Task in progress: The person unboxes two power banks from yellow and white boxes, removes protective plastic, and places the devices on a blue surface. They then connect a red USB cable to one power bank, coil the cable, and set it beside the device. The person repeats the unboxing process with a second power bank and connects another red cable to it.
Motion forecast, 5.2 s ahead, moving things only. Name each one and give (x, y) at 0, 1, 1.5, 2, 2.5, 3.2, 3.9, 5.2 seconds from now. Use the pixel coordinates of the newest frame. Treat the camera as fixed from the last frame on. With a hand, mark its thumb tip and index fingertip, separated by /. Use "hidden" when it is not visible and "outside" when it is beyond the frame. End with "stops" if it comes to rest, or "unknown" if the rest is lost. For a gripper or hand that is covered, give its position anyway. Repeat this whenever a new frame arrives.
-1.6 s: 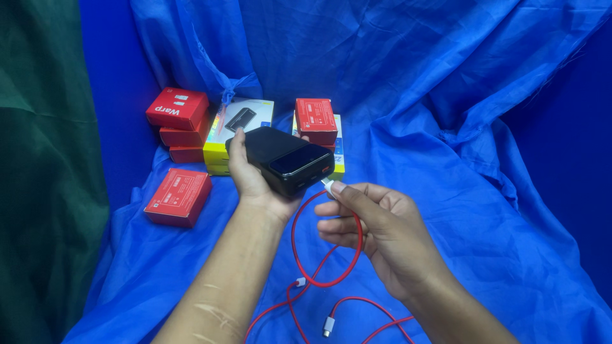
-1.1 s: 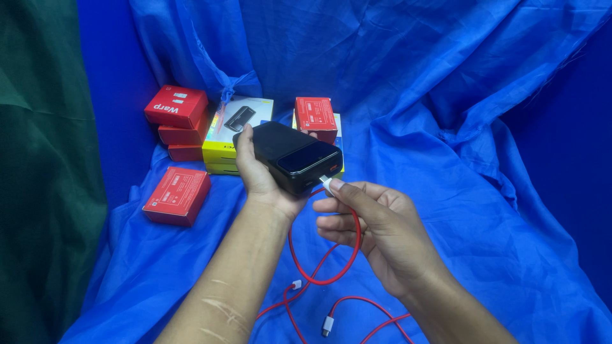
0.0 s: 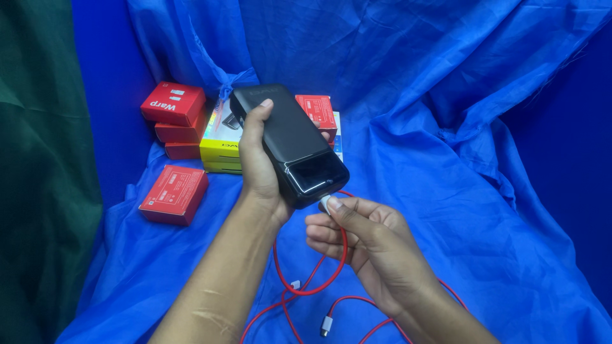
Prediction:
black power bank: (290, 143) (281, 160) (272, 180) (291, 192) (294, 194) (292, 203) (290, 209) (290, 209)
red USB cable: (314, 290) (344, 256) (358, 278) (363, 254) (368, 245) (373, 243) (390, 213) (411, 243)
left hand: (263, 100)/(304, 112) (247, 129)/(288, 131) (252, 159)/(275, 159) (280, 176)/(283, 181) (289, 187)/(287, 186) (291, 213)/(257, 202) (369, 285)/(364, 275) (444, 250)/(432, 239)
right hand: (334, 199)/(322, 212) (287, 266)/(293, 251) (364, 248)/(381, 264) (379, 235)/(387, 249) (377, 231)/(386, 249) (365, 248)/(369, 242) (392, 214)/(393, 217) (402, 179)/(396, 173)

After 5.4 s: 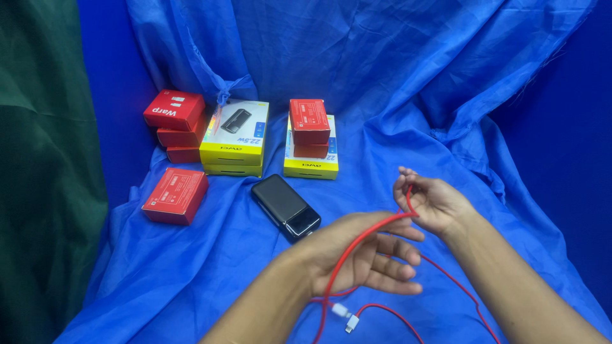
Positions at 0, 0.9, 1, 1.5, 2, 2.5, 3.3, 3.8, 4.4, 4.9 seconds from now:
red USB cable: (394, 219) (408, 164) (414, 162) (366, 186) (373, 159) (347, 196) (346, 213) (342, 194) (354, 216) (336, 182)
left hand: (396, 216)/(411, 243) (318, 223)/(303, 251) (305, 221)/(289, 247) (300, 171)/(308, 192) (266, 178)/(278, 187) (245, 128)/(278, 138) (331, 212)/(318, 235) (343, 204)/(356, 222) (328, 173)/(331, 203) (288, 150)/(301, 158)
right hand: (409, 176)/(405, 171) (443, 153)/(437, 174) (457, 151)/(451, 173) (355, 204)/(360, 184) (375, 163)/(380, 174) (356, 211)/(349, 194) (337, 221)/(348, 209) (360, 179)/(344, 187) (353, 168)/(344, 179) (374, 156)/(341, 167)

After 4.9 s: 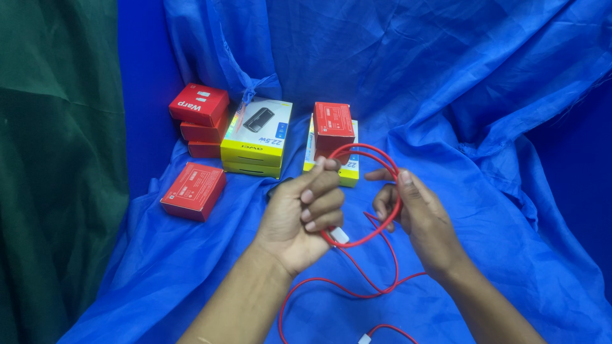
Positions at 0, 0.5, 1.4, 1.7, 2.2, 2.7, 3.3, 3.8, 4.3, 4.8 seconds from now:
red USB cable: (363, 196) (352, 178) (336, 207) (339, 214) (346, 231) (352, 267) (348, 267) (353, 239) (368, 244) (382, 272)
left hand: (317, 158)/(330, 168) (353, 152)/(355, 147) (345, 244)/(339, 221) (345, 221)/(333, 226) (358, 236)/(343, 259) (364, 227)/(349, 258) (345, 213)/(338, 239) (337, 195)/(335, 221) (364, 201)/(364, 222) (362, 278)/(367, 269)
right hand: (406, 173)/(368, 180) (331, 240)/(328, 240) (345, 268)/(342, 262) (344, 263)/(349, 252) (360, 257)/(356, 250) (358, 249)/(369, 213) (365, 224)/(358, 249) (370, 207)/(357, 225) (378, 220)/(372, 226) (382, 276)/(373, 264)

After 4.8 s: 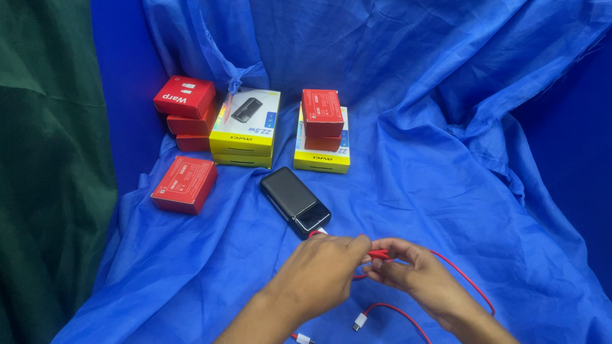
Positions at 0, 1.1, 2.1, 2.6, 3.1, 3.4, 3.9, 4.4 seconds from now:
red USB cable: (375, 256) (367, 279) (369, 232) (383, 215) (372, 211) (379, 209) (369, 226) (375, 224)
left hand: (355, 263)/(359, 253) (377, 332)/(376, 320) (324, 210)/(346, 220) (329, 165)/(347, 173) (317, 199)/(342, 204) (321, 197)/(376, 210) (351, 216)/(358, 246) (343, 205)/(331, 234)
right hand: (376, 260)/(367, 248) (392, 275)/(380, 272) (426, 240)/(398, 237) (387, 237)/(379, 227) (412, 210)/(407, 214) (405, 213)/(387, 222) (398, 221)/(403, 211) (396, 234)/(394, 229)

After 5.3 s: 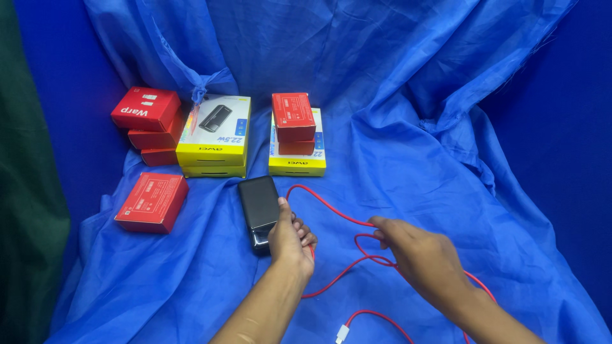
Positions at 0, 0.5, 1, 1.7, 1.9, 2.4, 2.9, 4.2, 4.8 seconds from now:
red USB cable: (361, 227) (336, 271) (362, 257) (368, 246) (366, 239) (365, 275) (377, 251) (327, 271) (323, 261)
red USB cable: (359, 262) (359, 262) (359, 262) (359, 262) (359, 262) (488, 178) (477, 162) (493, 194) (493, 194)
left hand: (278, 197)/(292, 217) (315, 194)/(334, 216) (360, 237)/(354, 242) (357, 259)/(343, 270) (355, 248)/(345, 264) (339, 230)/(339, 257) (343, 230)/(330, 252) (339, 250)/(343, 234) (334, 227)/(337, 215)
right hand: (381, 240)/(376, 220) (346, 264)/(346, 261) (369, 293)/(358, 270) (413, 213)/(421, 212) (380, 237)/(373, 212) (472, 147)/(456, 161) (486, 166)/(491, 143) (341, 228)/(343, 237) (305, 243)/(323, 249)

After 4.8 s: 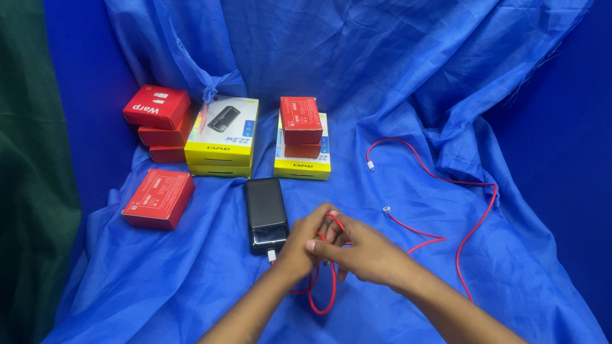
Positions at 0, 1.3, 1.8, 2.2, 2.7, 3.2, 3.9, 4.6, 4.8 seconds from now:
red USB cable: (325, 263) (288, 272) (301, 276) (317, 277) (323, 282) (316, 287) (317, 296) (324, 269) (325, 271)
left hand: (336, 230)/(340, 218) (292, 206)/(299, 264) (292, 224)/(288, 239) (291, 231)/(299, 249) (305, 245)/(303, 261) (315, 244)/(318, 264) (316, 252)/(324, 262) (295, 234)/(295, 240) (294, 238)/(294, 243)
right hand: (308, 244)/(325, 251) (314, 253)/(321, 252) (333, 273)/(336, 273) (390, 274)/(407, 286) (377, 223)/(391, 219) (330, 242)/(326, 242) (312, 274)/(320, 269) (352, 317)/(350, 308) (353, 305)/(355, 288)

